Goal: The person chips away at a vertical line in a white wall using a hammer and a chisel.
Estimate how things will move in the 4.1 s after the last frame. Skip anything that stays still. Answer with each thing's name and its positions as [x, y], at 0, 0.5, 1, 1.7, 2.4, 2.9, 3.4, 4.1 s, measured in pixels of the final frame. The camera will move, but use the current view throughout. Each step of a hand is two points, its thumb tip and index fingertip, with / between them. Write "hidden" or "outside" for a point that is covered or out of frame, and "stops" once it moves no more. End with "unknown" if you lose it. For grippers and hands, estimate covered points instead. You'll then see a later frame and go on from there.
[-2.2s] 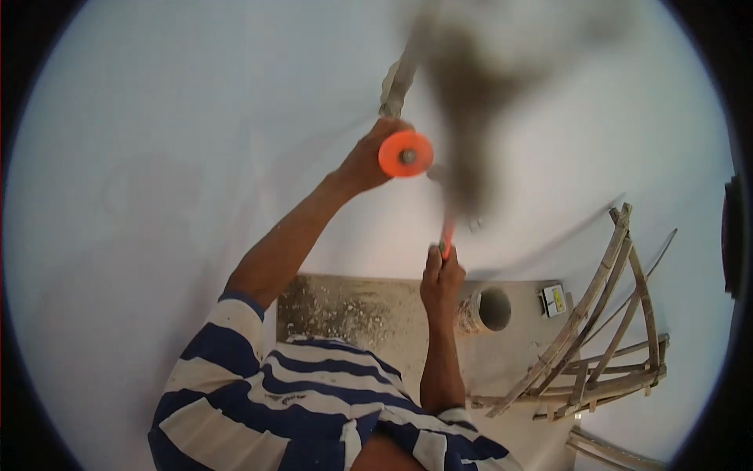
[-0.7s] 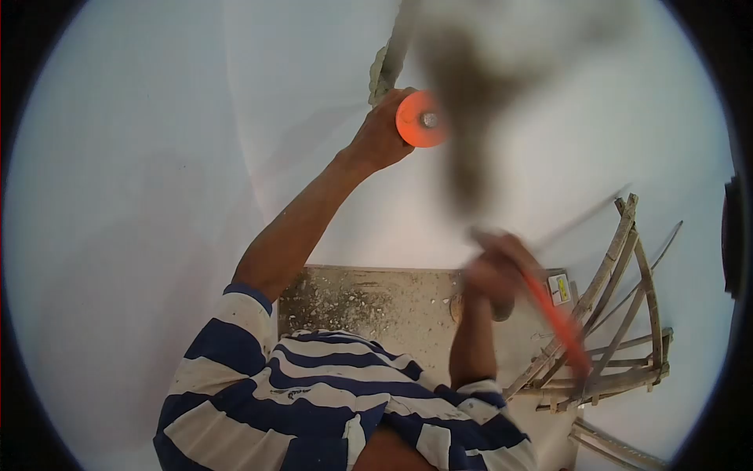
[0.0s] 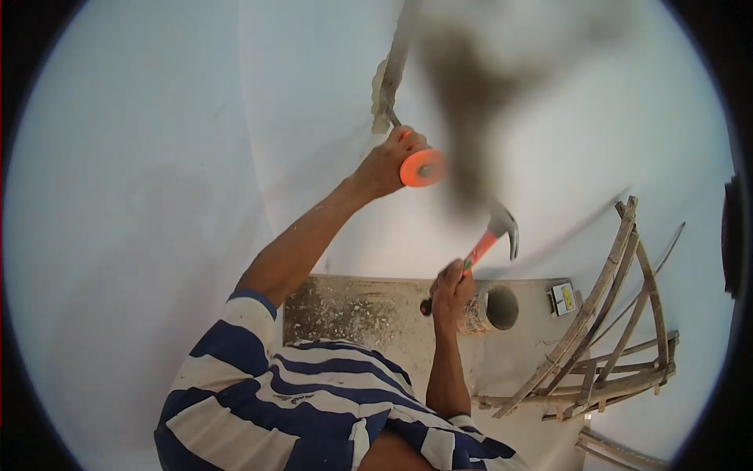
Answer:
steel chisel with orange hand guard: [420, 166] [428, 129] [425, 125] [413, 135] [408, 142] [415, 134] [413, 139] [321, 111]
orange-handled claw hammer: [479, 251] [625, 301] [643, 285] [439, 227] [526, 245] [538, 222] [612, 315] [487, 238]
left hand: [422, 166]/[426, 150] [425, 133]/[432, 112] [423, 127]/[427, 108] [411, 133]/[415, 116] [412, 145]/[414, 128] [415, 141]/[415, 121] [413, 141]/[414, 120] [346, 105]/[344, 98]
right hand: [461, 260]/[448, 276] [615, 303]/[588, 291] [602, 267]/[577, 261] [427, 233]/[421, 247] [519, 261]/[501, 262] [500, 240]/[501, 244] [546, 288]/[526, 270] [473, 248]/[459, 263]

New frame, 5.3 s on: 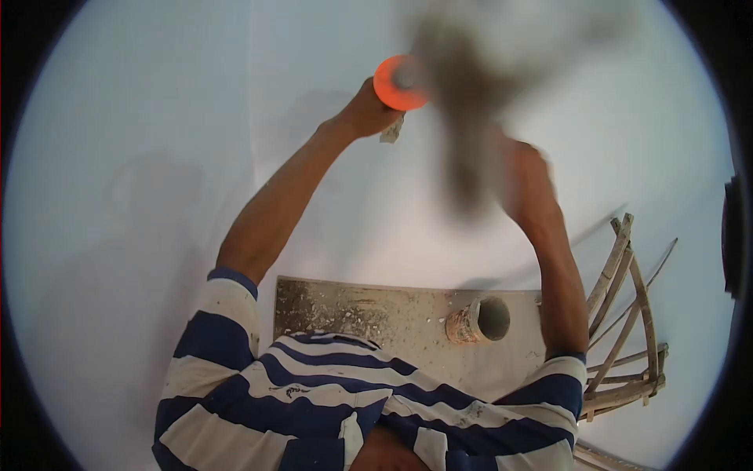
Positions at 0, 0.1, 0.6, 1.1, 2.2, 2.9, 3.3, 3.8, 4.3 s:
steel chisel with orange hand guard: [399, 84] [403, 86] [439, 96] [364, 85] [417, 94] [443, 138] [418, 148] [381, 120] [440, 154]
orange-handled claw hammer: [492, 137] [467, 103] [522, 142] [580, 217] [466, 120] [593, 261] [468, 214] [520, 269] [456, 237]
left hand: [401, 105]/[406, 90] [406, 99]/[409, 88] [450, 105]/[458, 96] [391, 98]/[393, 88] [421, 101]/[427, 85] [434, 142]/[444, 123] [418, 147]/[423, 129] [397, 124]/[404, 113] [436, 154]/[443, 137]
right hand: [526, 154]/[525, 157] [506, 138]/[519, 149] [504, 159]/[503, 173] [571, 229]/[545, 242] [491, 139]/[503, 144] [589, 270]/[560, 270] [463, 228]/[456, 237] [511, 275]/[488, 285] [441, 243]/[436, 249]

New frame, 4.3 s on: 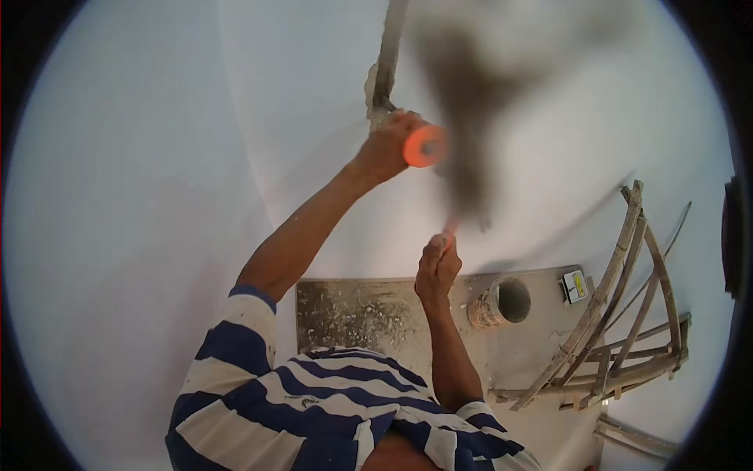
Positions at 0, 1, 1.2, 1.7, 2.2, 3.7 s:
steel chisel with orange hand guard: [424, 145] [421, 140] [408, 117] [389, 157] [394, 151] [378, 186]
orange-handled claw hammer: [451, 227] [435, 217] [466, 268] [486, 257] [571, 278] [467, 273]
left hand: [420, 145]/[425, 127] [427, 144]/[430, 126] [429, 149]/[442, 138] [396, 164]/[398, 141] [395, 161]/[399, 135] [387, 191]/[393, 172]
right hand: [435, 236]/[431, 242] [421, 227]/[418, 234] [451, 270]/[441, 279] [475, 265]/[461, 276] [561, 287]/[525, 275] [455, 282]/[446, 298]

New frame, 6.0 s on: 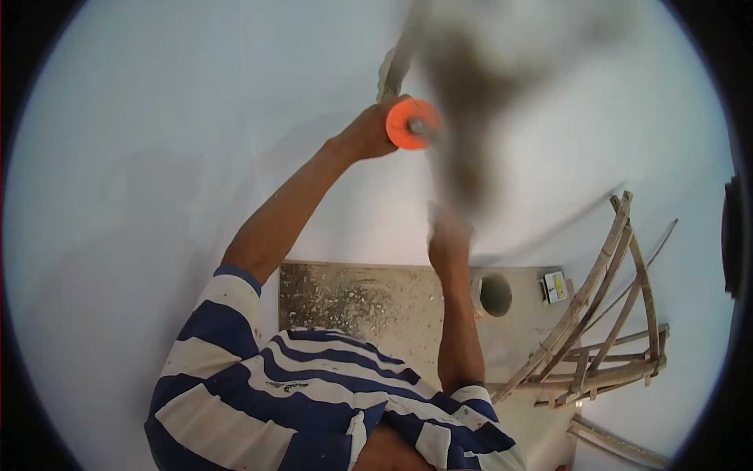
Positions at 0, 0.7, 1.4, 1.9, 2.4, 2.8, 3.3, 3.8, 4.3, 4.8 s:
steel chisel with orange hand guard: [411, 124] [405, 142] [400, 126] [403, 122] [466, 124] [436, 135] [434, 127] [422, 120] [354, 127] [413, 139]
orange-handled claw hammer: [444, 188] [465, 289] [548, 320] [427, 185] [460, 237] [484, 264] [542, 255] [432, 183] [462, 268] [469, 268]
left hand: [413, 137]/[417, 118] [410, 145]/[419, 130] [403, 131]/[412, 112] [405, 130]/[411, 109] [441, 127]/[451, 113] [429, 140]/[438, 123] [427, 126]/[435, 110] [424, 122]/[428, 108] [372, 128]/[378, 108] [417, 145]/[423, 125]
right hand: [457, 239]/[454, 243] [454, 292]/[441, 304] [520, 281]/[499, 282] [416, 208]/[418, 219] [447, 237]/[434, 256] [484, 269]/[464, 275] [529, 262]/[510, 245] [423, 202]/[424, 214] [455, 273]/[438, 285] [460, 275]/[446, 282]

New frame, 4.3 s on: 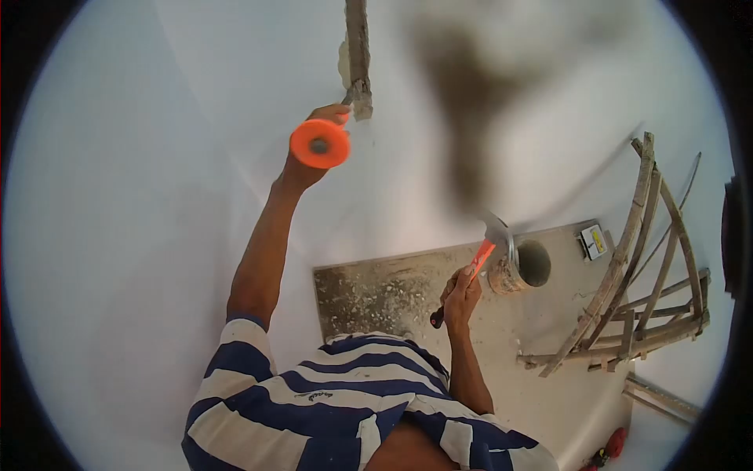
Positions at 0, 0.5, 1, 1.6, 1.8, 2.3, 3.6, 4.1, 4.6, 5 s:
steel chisel with orange hand guard: [320, 142] [385, 139] [395, 137] [393, 136] [389, 134] [386, 136] [370, 149] [310, 136] [348, 115] [407, 110]
orange-handled claw hammer: [478, 260] [487, 257] [433, 197] [576, 293] [414, 204] [510, 268] [519, 277] [448, 236] [500, 300] [456, 236]
left hand: [341, 137]/[339, 115] [392, 143]/[392, 121] [394, 138]/[395, 116] [392, 141]/[389, 120] [387, 142]/[387, 119] [388, 147]/[385, 122] [381, 143]/[379, 120] [342, 128]/[335, 117] [364, 115]/[365, 94] [419, 133]/[427, 115]
right hand: [470, 268]/[455, 282] [478, 267]/[465, 275] [427, 211]/[433, 224] [555, 287]/[523, 263] [402, 218]/[409, 232] [481, 253]/[453, 259] [499, 263]/[472, 268] [430, 245]/[426, 255] [450, 256]/[439, 261] [436, 238]/[428, 254]

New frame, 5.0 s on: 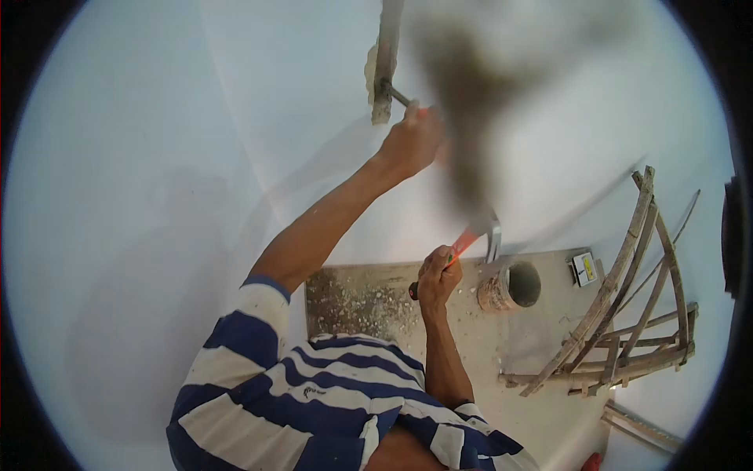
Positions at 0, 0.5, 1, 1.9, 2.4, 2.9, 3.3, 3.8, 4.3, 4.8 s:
steel chisel with orange hand guard: [427, 119] [385, 129] [417, 168] [374, 147] [407, 134] [387, 138] [390, 137] [367, 167] [362, 148] [377, 143]
orange-handled claw hammer: [460, 246] [493, 294] [439, 273] [489, 282] [549, 308] [437, 200] [446, 201] [488, 282] [487, 263] [595, 326]
left hand: [436, 143]/[445, 127] [397, 131]/[400, 111] [413, 167]/[422, 158] [392, 143]/[395, 129] [408, 143]/[409, 114] [397, 170]/[401, 147] [393, 167]/[397, 146] [385, 162]/[387, 142] [378, 149]/[383, 129] [390, 143]/[395, 125]
right hand: [441, 246]/[431, 261] [477, 285]/[459, 286] [430, 276]/[428, 286] [483, 290]/[477, 299] [502, 248]/[509, 253] [434, 235]/[438, 246] [428, 234]/[430, 238] [474, 288]/[466, 306] [472, 270]/[460, 287] [585, 331]/[546, 295]

